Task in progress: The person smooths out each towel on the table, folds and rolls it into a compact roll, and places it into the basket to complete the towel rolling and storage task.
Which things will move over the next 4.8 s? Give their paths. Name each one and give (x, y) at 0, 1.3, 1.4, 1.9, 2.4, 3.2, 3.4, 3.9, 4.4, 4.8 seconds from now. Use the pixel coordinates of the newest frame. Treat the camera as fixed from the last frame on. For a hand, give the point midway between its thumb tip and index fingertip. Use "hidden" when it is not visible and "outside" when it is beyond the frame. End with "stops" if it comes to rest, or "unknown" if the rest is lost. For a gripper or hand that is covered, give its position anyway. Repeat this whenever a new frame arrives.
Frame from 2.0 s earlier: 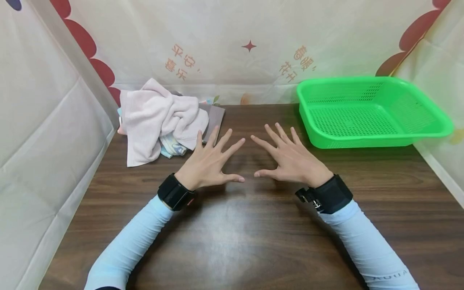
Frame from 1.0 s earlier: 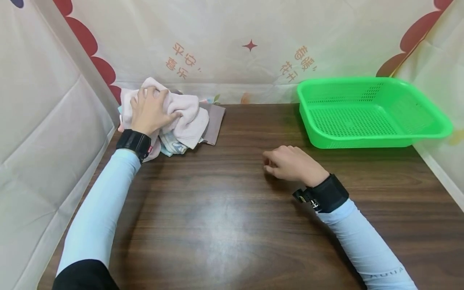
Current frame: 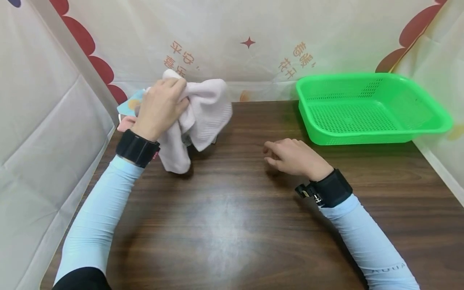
pale pink towel: (190, 117) (246, 156) (247, 156) (255, 155) (265, 167) (276, 172) (279, 173) (274, 176) (275, 178) (274, 204)
gray-brown towel: hidden (190, 111) (189, 111) (194, 113) (190, 121) (180, 117) stops
left hand: (191, 95) (214, 133) (211, 135) (186, 115) (158, 116) (204, 159) (166, 149) (184, 189) (196, 198) (169, 198)
right hand: (272, 156) (297, 144) (299, 143) (312, 146) (324, 162) (356, 159) (387, 151) (345, 186) (339, 205) (387, 205)

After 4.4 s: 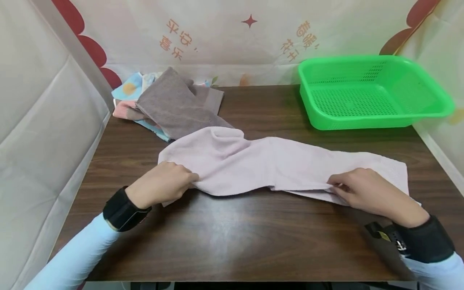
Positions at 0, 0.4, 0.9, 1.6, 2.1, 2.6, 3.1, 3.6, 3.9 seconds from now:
pale pink towel: (276, 165) (275, 192) (279, 170) (276, 170) (274, 181) (272, 181) (276, 183) (279, 184) hidden
left hand: (197, 186) (170, 186) (185, 115) (178, 197) (166, 208) (203, 148) (200, 145) (182, 137) unknown
right hand: (339, 191) (387, 192) (389, 130) (345, 180) (366, 172) (348, 163) (377, 155) unknown

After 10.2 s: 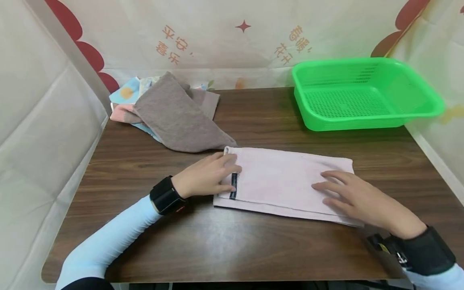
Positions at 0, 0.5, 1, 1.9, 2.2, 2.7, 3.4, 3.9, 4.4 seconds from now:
pale pink towel: (286, 184) (316, 181) (288, 156) (258, 137) (257, 138) (256, 134) (255, 131) (255, 129) (255, 127)
left hand: (244, 180) (267, 182) (257, 134) (253, 153) (251, 185) (251, 167) (251, 170) (251, 159) (251, 153)
right hand: (325, 195) (349, 202) (301, 179) (271, 187) (279, 184) (276, 170) (278, 171) (277, 157) (276, 156)

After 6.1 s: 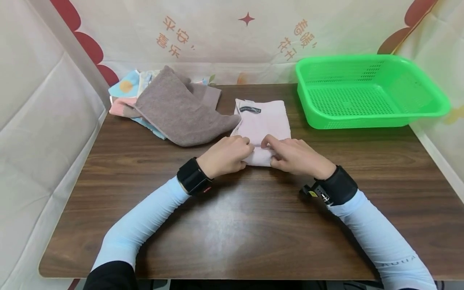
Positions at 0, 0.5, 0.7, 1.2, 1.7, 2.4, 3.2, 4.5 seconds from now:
pale pink towel: (261, 133) (261, 134) (262, 135) (262, 140) (262, 147) (261, 154) (262, 158) (277, 169)
left hand: (252, 158) (256, 154) (260, 155) (258, 159) (262, 160) (264, 158) (262, 161) (269, 137)
right hand: (276, 155) (280, 158) (281, 157) (281, 159) (278, 154) (279, 160) (276, 159) (276, 164)

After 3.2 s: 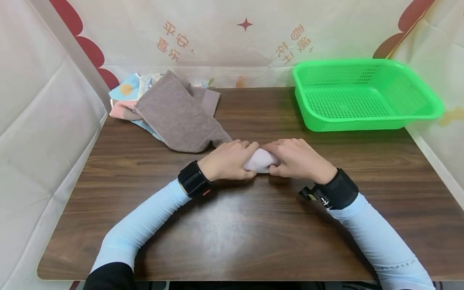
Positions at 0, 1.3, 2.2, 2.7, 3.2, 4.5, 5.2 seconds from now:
pale pink towel: (260, 160) (275, 169) (306, 114) (316, 96) stops
gray-brown towel: (178, 114) (178, 114) (178, 114) (178, 114) (178, 114) (187, 119) (189, 118)
left hand: (260, 163) (267, 138) (270, 134) (269, 140) (267, 142) (192, 102) (186, 89)

